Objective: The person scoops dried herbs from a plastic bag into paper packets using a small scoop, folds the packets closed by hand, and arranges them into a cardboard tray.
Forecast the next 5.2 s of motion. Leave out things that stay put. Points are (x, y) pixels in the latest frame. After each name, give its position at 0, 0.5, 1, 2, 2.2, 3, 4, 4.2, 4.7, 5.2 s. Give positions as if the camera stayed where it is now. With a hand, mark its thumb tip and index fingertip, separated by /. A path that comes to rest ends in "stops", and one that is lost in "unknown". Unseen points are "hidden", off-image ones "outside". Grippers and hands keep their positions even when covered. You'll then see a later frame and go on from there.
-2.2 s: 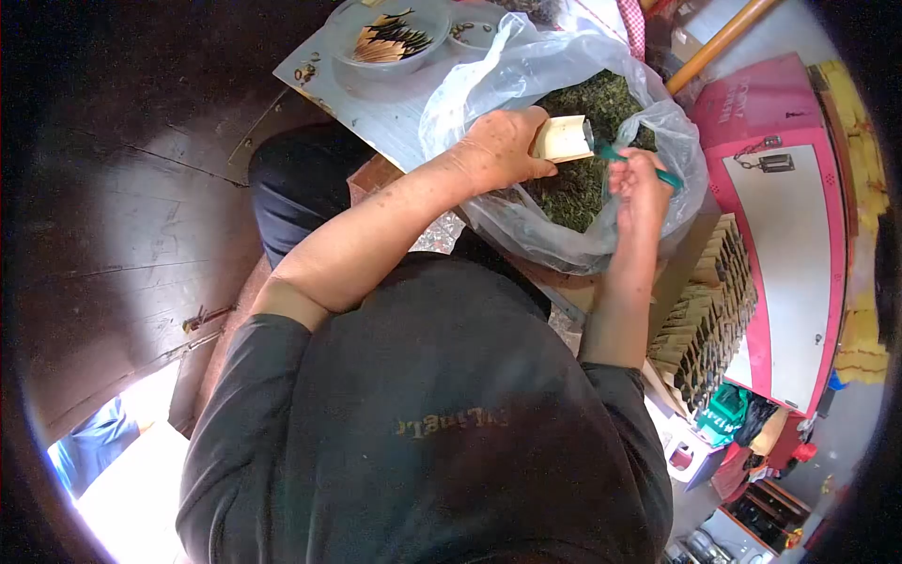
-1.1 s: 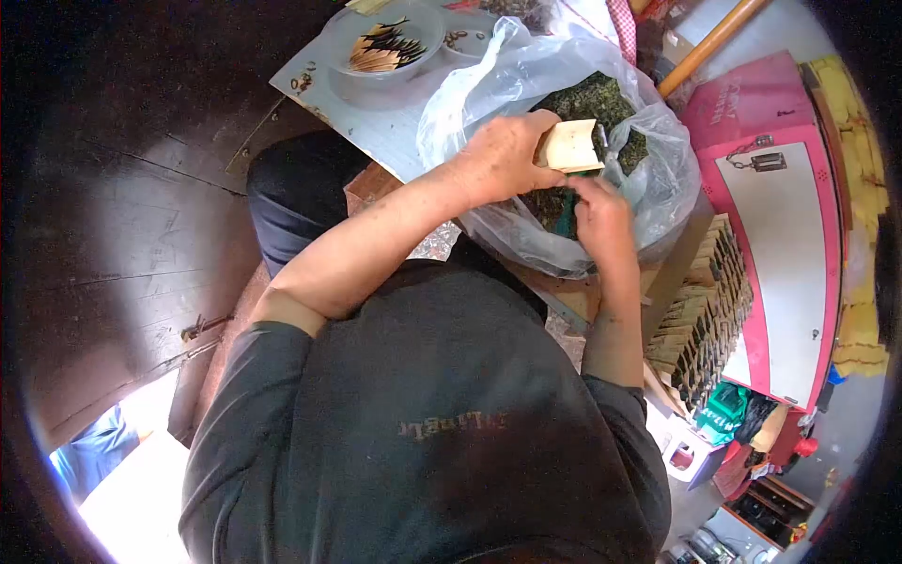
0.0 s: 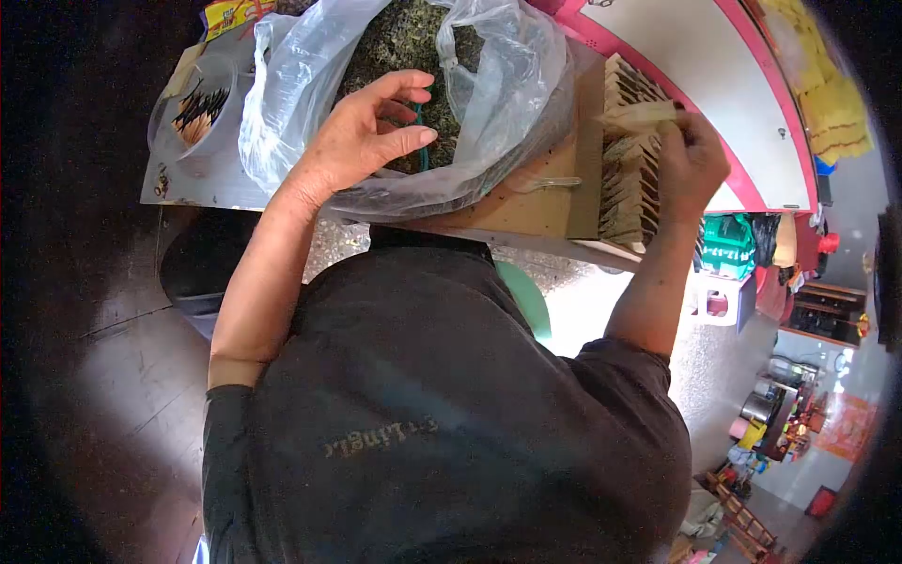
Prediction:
tan paper packet: (638, 118) (635, 124) (619, 132) hidden hidden hidden hidden hidden hidden hidden
left hand: (431, 136)/(431, 80) (424, 138)/(427, 96) (419, 141)/(421, 104) (258, 106)/(256, 98) (164, 115)/(164, 111) (168, 112)/(168, 111) (165, 113)/(171, 107) (161, 115)/(166, 107) (158, 123)/(163, 115) (153, 106)/(151, 98)
right hand: (668, 124)/(669, 113) (659, 119)/(663, 117) (631, 118)/(635, 119) (507, 99)/(501, 89) (457, 115)/(452, 109) (462, 127)/(457, 121) (455, 131)/(449, 124) (457, 130)/(452, 124) (458, 128)/(451, 123) (415, 118)/(400, 101)

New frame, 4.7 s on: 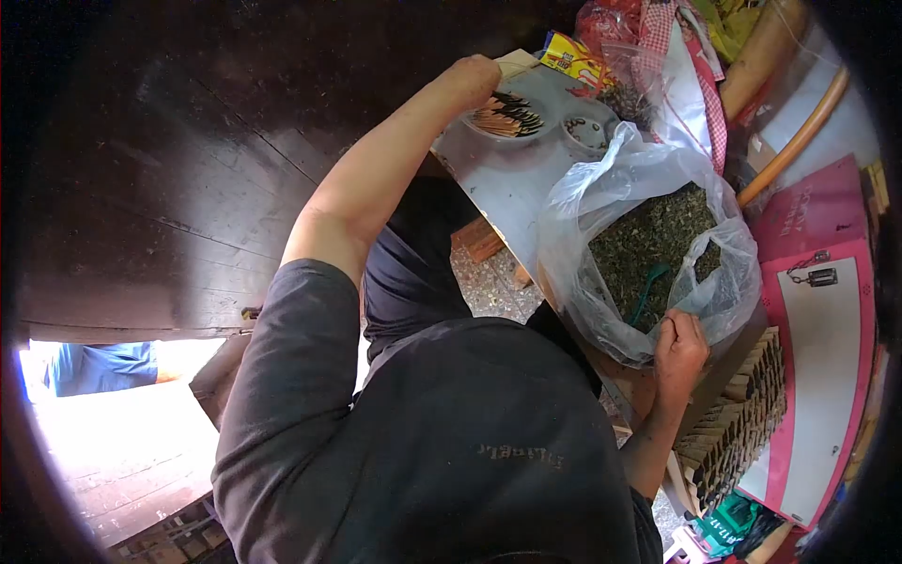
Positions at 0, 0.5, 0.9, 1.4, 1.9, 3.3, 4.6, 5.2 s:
green plastic scoop: (644, 293) (644, 293) (644, 293) (644, 293) (644, 293) (644, 293) (644, 293) (690, 276)
tan paper packet: hidden (597, 103) (669, 217) (672, 224) (663, 225) (655, 271) (639, 247) (636, 233)
left hand: (482, 89)/(488, 87) (565, 119)/(564, 109) (636, 236)/(635, 228) (642, 257)/(640, 244) (647, 267)/(644, 255) (630, 260)/(653, 235) (622, 277)/(637, 241) (626, 265)/(635, 236)
right hand: (675, 320)/(673, 314) (674, 304)/(677, 288) (658, 282)/(661, 256) (653, 296)/(653, 268) (648, 289)/(655, 264) (660, 293)/(648, 272) (683, 287)/(680, 261) (679, 269)/(679, 261)

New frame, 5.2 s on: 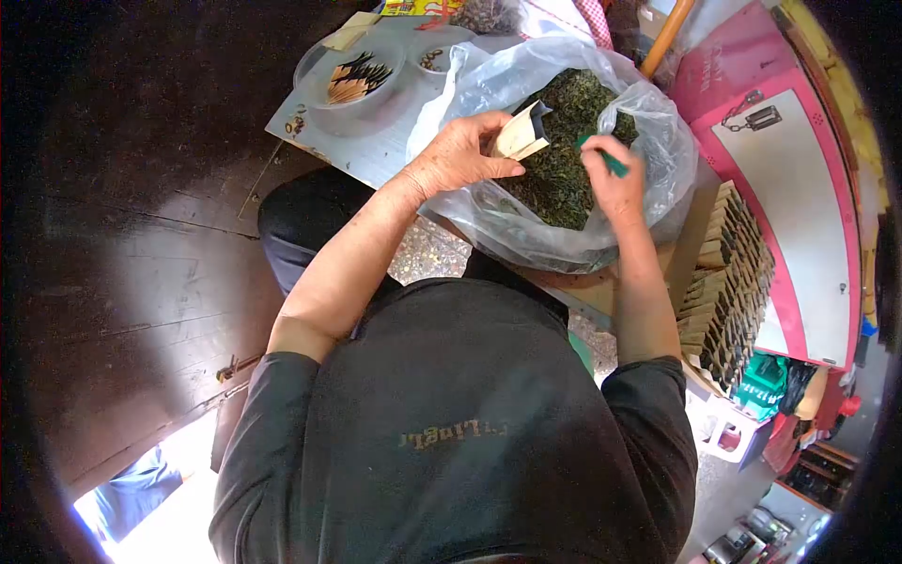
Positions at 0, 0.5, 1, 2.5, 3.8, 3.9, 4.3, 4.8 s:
green plastic scoop: (605, 157) (604, 114) hidden (650, 152) (646, 154) (645, 154) (649, 156) (642, 165)
tan paper packet: (520, 134) (519, 133) (519, 129) (535, 136) (541, 140) stops
right hand: (589, 154)/(586, 145) (602, 111)/(598, 109) (610, 105)/(614, 102) (656, 145)/(643, 138) (653, 148)/(643, 144) (655, 148)/(642, 143) (656, 148)/(644, 146) (648, 159)/(636, 154)

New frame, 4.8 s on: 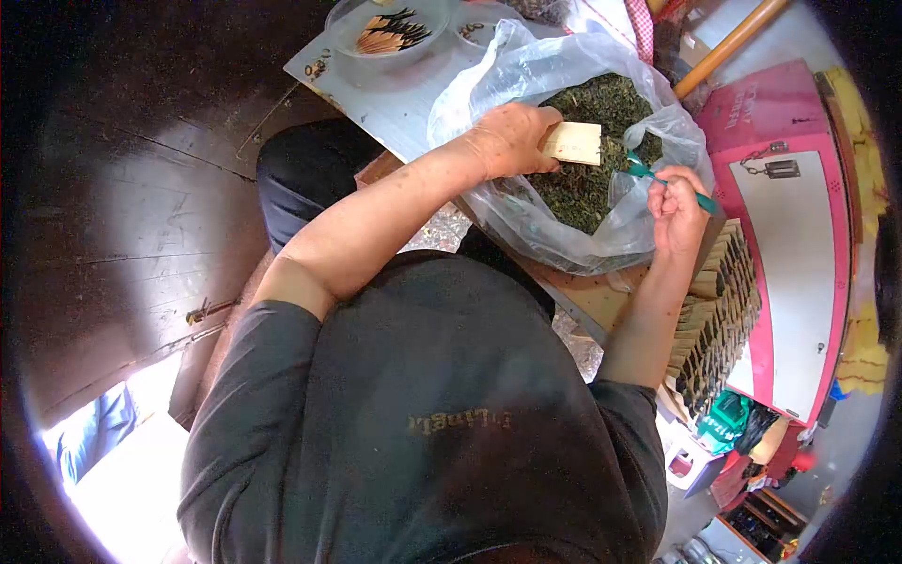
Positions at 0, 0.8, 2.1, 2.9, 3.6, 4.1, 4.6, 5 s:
green plastic scoop: (667, 183) (628, 157) (643, 160) (621, 164) (641, 163) (651, 154) (648, 161) (658, 165)
right hand: (672, 179)/(661, 171) (616, 155)/(608, 152) (647, 153)/(635, 149) (613, 152)/(606, 150) (640, 155)/(628, 152) (653, 151)/(643, 146) (649, 152)/(639, 148) (661, 160)/(650, 153)

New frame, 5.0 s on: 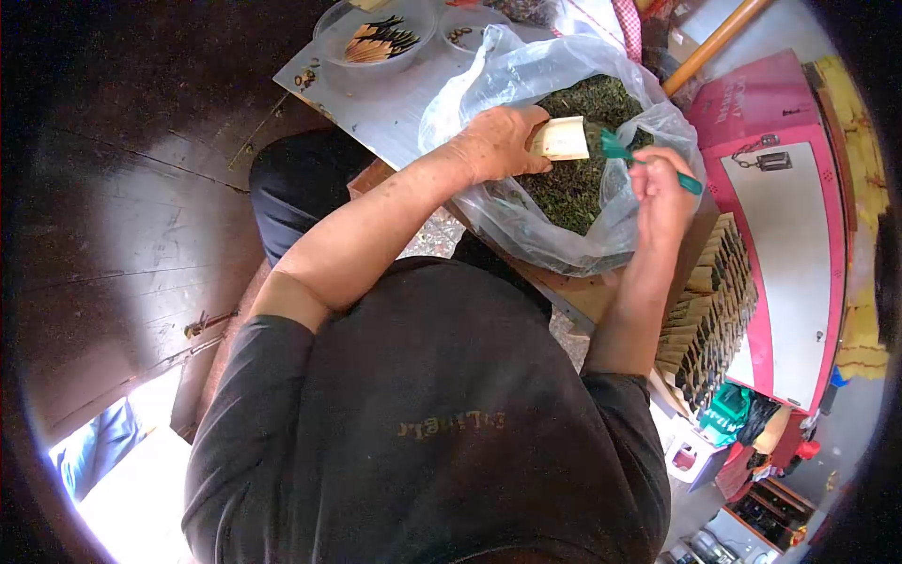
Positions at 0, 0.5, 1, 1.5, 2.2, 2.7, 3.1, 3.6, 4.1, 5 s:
green plastic scoop: (650, 165) (655, 167) (630, 169) (631, 162) (602, 165) (653, 169) (656, 176) (578, 189) stops
tan paper packet: (558, 140) (558, 141) (557, 138) (558, 142) (557, 140) (557, 139) (560, 133) (587, 137) (592, 145) (724, 291)
left hand: (545, 169)/(543, 126) (545, 169)/(545, 128) (544, 168)/(542, 126) (544, 170)/(543, 128) (543, 170)/(542, 128) (544, 168)/(541, 128) (547, 167)/(545, 121) (579, 173)/(579, 125) (576, 180)/(590, 156) (566, 193)/(584, 168)
right hand: (652, 159)/(641, 153) (658, 163)/(646, 160) (633, 160)/(625, 157) (624, 151)/(613, 148) (593, 156)/(585, 156) (659, 163)/(649, 156) (651, 173)/(645, 167) (627, 167)/(631, 142) (627, 142)/(630, 134) (744, 306)/(748, 304)

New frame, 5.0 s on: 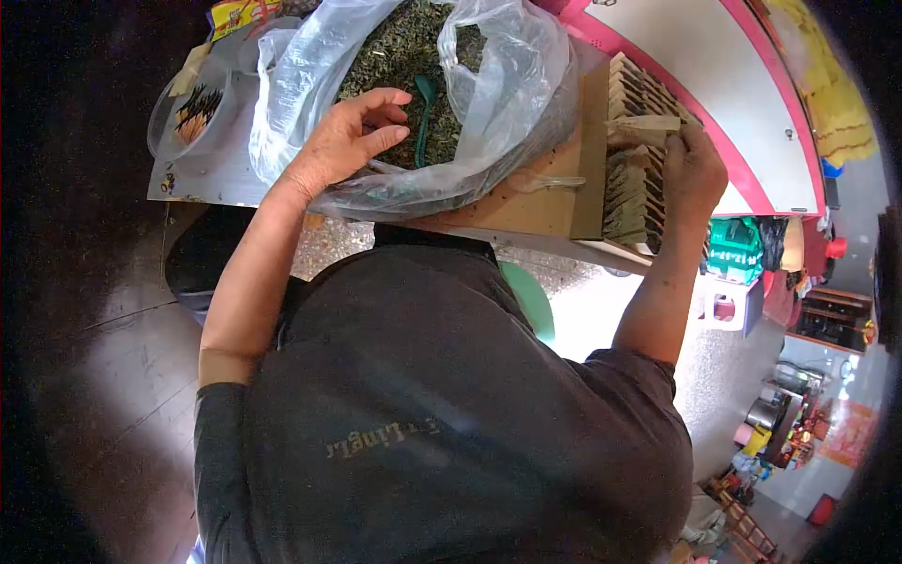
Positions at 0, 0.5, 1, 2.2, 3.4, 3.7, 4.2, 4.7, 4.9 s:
tan paper packet: (644, 130) (632, 135) (619, 141) hidden hidden hidden hidden hidden hidden
left hand: (401, 134)/(409, 99) (402, 136)/(409, 107) (403, 137)/(410, 108) (320, 113)/(317, 106) (167, 121)/(169, 116) (173, 115)/(172, 113) (173, 119)/(171, 118) (146, 121)/(145, 120) (122, 128)/(123, 123)
right hand: (676, 134)/(680, 130) (655, 136)/(659, 135) (632, 133)/(632, 133) (432, 167)/(428, 162) (407, 168)/(405, 165) stops

